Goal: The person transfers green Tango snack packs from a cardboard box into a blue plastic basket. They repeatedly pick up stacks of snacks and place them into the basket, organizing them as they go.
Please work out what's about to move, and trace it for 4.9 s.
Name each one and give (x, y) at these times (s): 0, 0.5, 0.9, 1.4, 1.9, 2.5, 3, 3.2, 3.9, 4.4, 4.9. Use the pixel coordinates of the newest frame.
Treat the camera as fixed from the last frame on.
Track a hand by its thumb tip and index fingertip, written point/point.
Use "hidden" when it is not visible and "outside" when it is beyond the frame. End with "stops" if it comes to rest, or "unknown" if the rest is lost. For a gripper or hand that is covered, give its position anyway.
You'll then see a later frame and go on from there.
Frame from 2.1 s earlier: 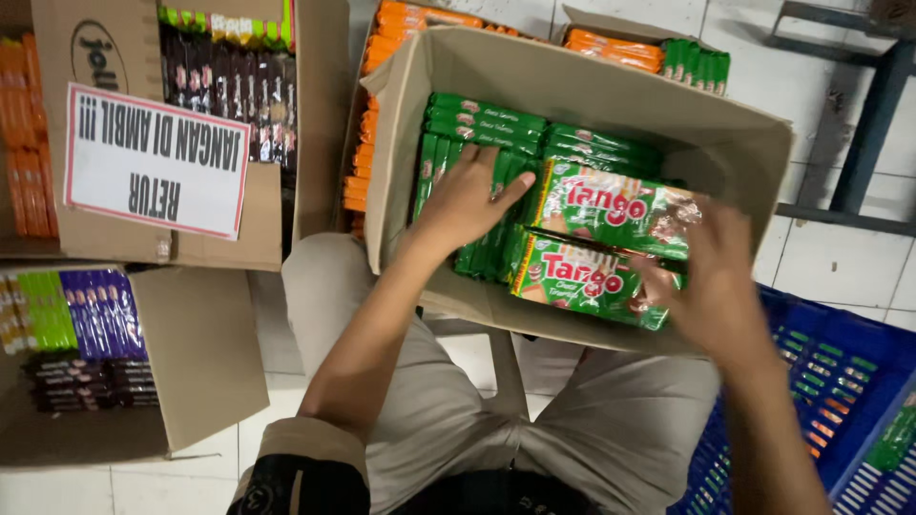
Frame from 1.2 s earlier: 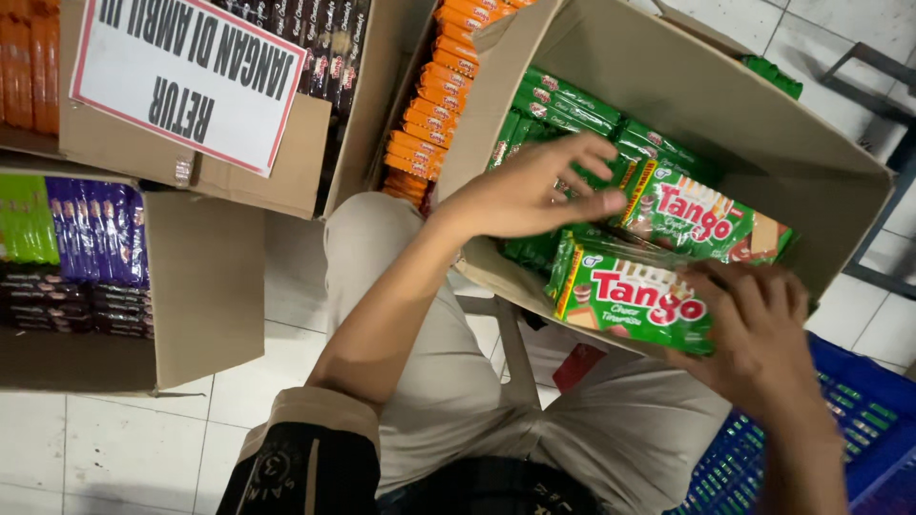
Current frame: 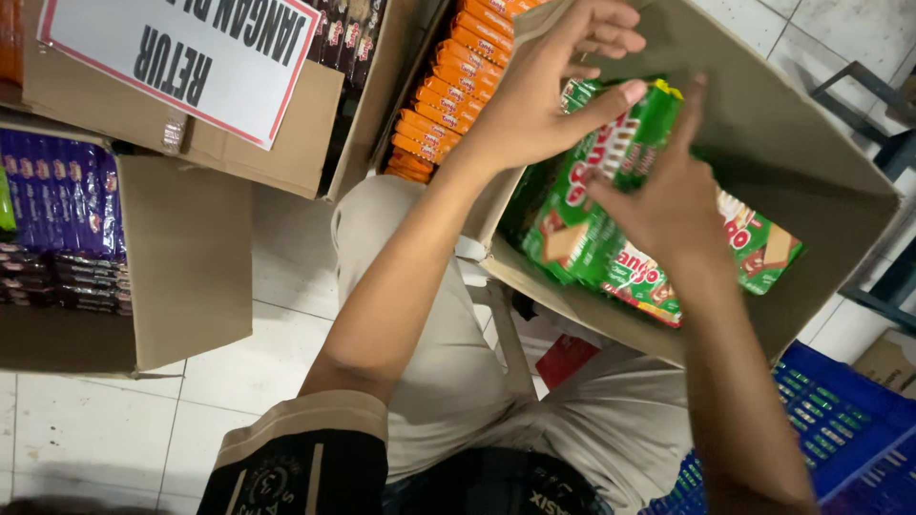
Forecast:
stack of green Tango packs with yellow ends: (604, 183) (555, 197) (549, 196) (565, 168) (534, 178) stops
stack of green Tango packs with yellow ends: (730, 229) (730, 229) (730, 229) (730, 229) (730, 229) (730, 229) (730, 229) (730, 229) (704, 224) (719, 191) (627, 212)
left hand: (642, 97)/(633, 37) (631, 130)/(636, 95) (630, 120)/(631, 92) (626, 184)/(628, 130) (592, 172)/(527, 143) (579, 186)/(514, 155) (574, 199)/(513, 144) (579, 223)/(525, 159) (600, 229)/(560, 182) (691, 191)/(675, 109) (645, 137)/(638, 96)
right hand: (590, 183)/(705, 83) (545, 153)/(556, 110) (533, 166)/(542, 139) (572, 272)/(588, 228) (598, 354)/(613, 332) (599, 352)/(596, 338) (656, 359)/(668, 333) (740, 312)/(773, 281) (686, 282)/(731, 209) (669, 252)/(754, 183) (652, 240)/(633, 177)

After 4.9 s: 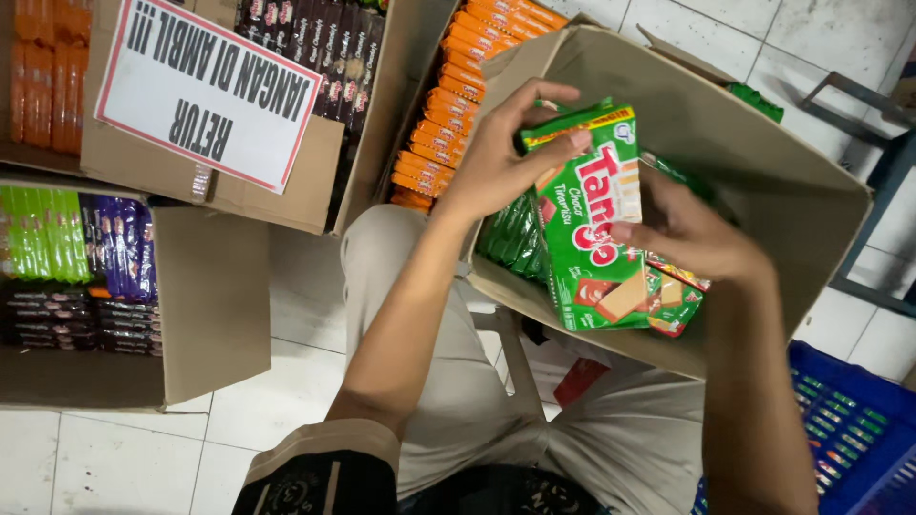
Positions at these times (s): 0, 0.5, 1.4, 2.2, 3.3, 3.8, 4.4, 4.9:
stack of green Tango packs with yellow ends: (590, 217) (554, 180) (563, 173) (593, 107) (579, 117) (580, 118) (589, 120) (589, 120)
left hand: (586, 147)/(580, 115) (533, 134)/(500, 96) (539, 146)/(516, 107) (568, 104)/(561, 73) (567, 115)/(559, 73) (565, 116)/(562, 70) (578, 123)/(574, 85) (601, 185)/(603, 149)
right hand: (615, 241)/(597, 187) (557, 186)/(551, 181) (561, 181)/(591, 160) (583, 145)/(597, 96) (576, 150)/(570, 98) (593, 158)/(595, 118) (672, 270)/(689, 223) (667, 275)/(690, 233)

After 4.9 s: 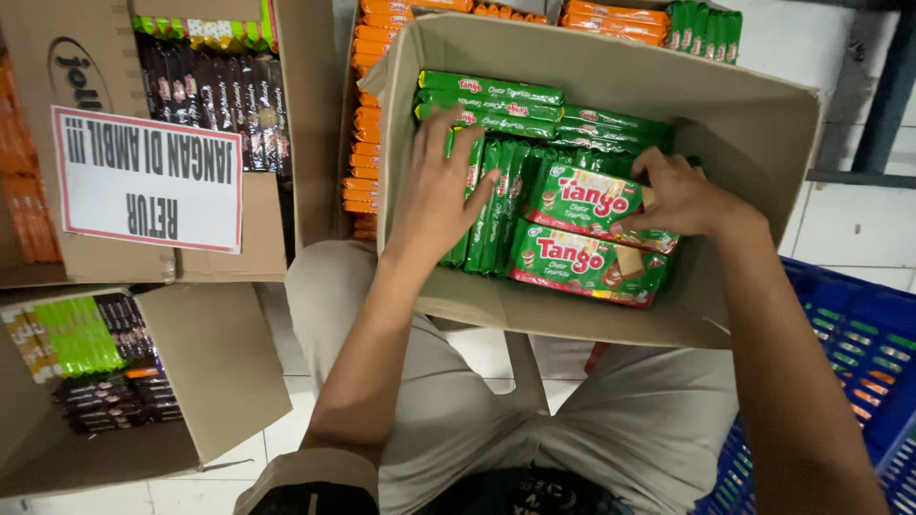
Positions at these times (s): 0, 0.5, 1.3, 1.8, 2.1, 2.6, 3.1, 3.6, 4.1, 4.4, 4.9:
stack of green Tango packs with red edges: (604, 205) (617, 147) (640, 127) (634, 126) stops
left hand: (495, 177)/(483, 140) (501, 242)/(490, 210) (501, 242)/(487, 205) (501, 240)/(488, 203) (502, 241)/(489, 201) (497, 238)/(487, 200) (498, 237)/(487, 198) (496, 235)/(482, 198) (467, 213)/(413, 182) (485, 224)/(434, 202) (457, 189)/(438, 201)
right hand: (617, 242)/(636, 188) (632, 200)/(666, 135) (638, 165)/(659, 103) (626, 165)/(652, 106) (632, 166)/(653, 104) (635, 168)/(655, 108) (635, 164)/(649, 125) (637, 162)/(645, 122) (646, 238)/(683, 224) (647, 218)/(695, 222) (665, 215)/(680, 238)

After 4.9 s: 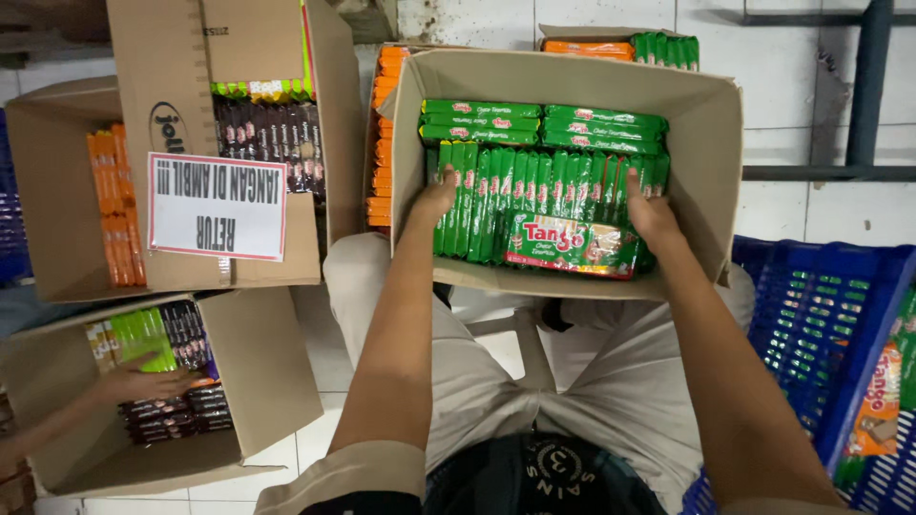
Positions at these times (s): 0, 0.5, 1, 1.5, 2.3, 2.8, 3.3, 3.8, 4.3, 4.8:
stack of green Tango packs with red edges: (571, 245) (571, 245) (571, 245) (571, 245) (571, 245) (552, 234) (536, 187) (538, 176) (511, 110) (488, 96)
left hand: (453, 174)/(442, 194) (460, 177)/(442, 204) (437, 165)/(433, 197) (451, 158)/(428, 191) (480, 207)/(424, 181) (505, 268)/(511, 211) (489, 226)/(488, 168) (498, 187)/(469, 166) (460, 150)/(452, 87) (434, 112)/(435, 79)
right hand: (629, 180)/(656, 209) (648, 180)/(646, 209) (641, 175)/(644, 210) (617, 187)/(624, 197) (621, 184)/(652, 179) (576, 276)/(586, 224) (566, 230)/(577, 173) (572, 194)/(599, 163) (549, 144)/(582, 99) (516, 129)/(541, 86)

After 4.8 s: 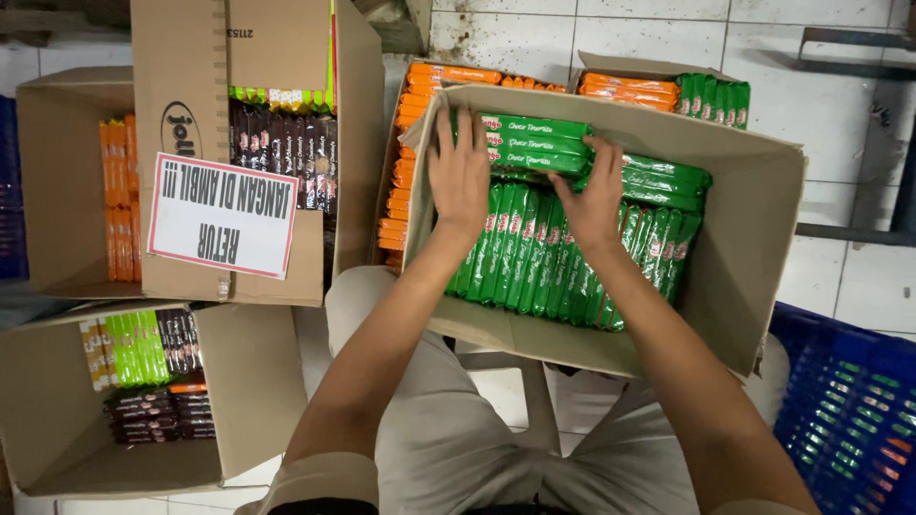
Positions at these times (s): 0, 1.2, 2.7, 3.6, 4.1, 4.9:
stack of green Tango packs with red edges: hidden outside outside outside outside (825, 437)
left hand: (467, 159)/(472, 125) (529, 235)/(536, 177) (551, 315)/(529, 279) (553, 330)/(535, 308) outside/(785, 493) (694, 496)/(655, 414)
right hand: (553, 184)/(587, 146) outside outside outside outside (720, 490)/(784, 439)

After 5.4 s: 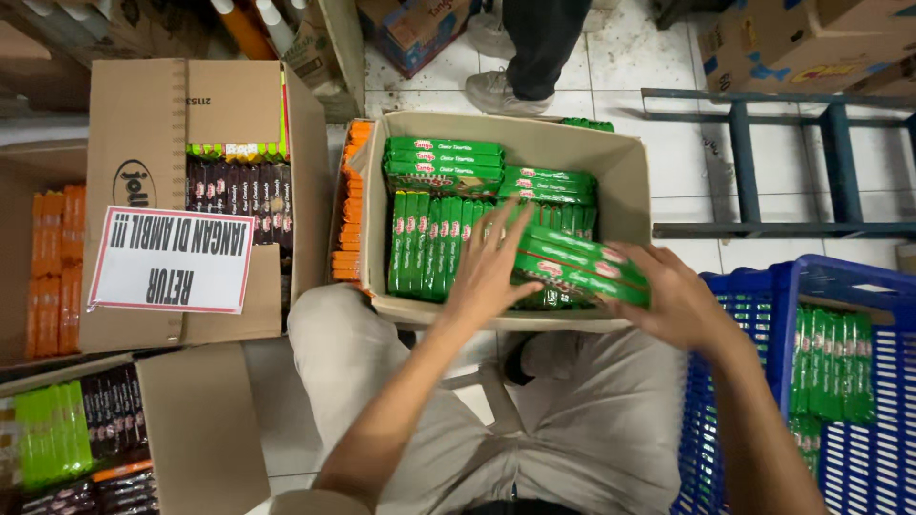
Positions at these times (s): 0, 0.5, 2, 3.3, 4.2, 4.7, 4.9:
stack of green Tango packs with red edges: (580, 266) (571, 181) stops
stack of green Tango packs with red edges: (857, 368) (857, 368) (857, 368) (860, 372) outside (904, 399) (726, 369)
left hand: (539, 295)/(530, 210) (535, 202)/(545, 158) (558, 242)/(576, 190) (614, 319)/(591, 291) (604, 319)/(585, 300) (689, 366)/(689, 327) (700, 411)/(671, 304)
right hand: (608, 316)/(607, 255) (604, 217)/(604, 171) outside (858, 403)/(902, 435) outside outside (884, 407)/(833, 390)

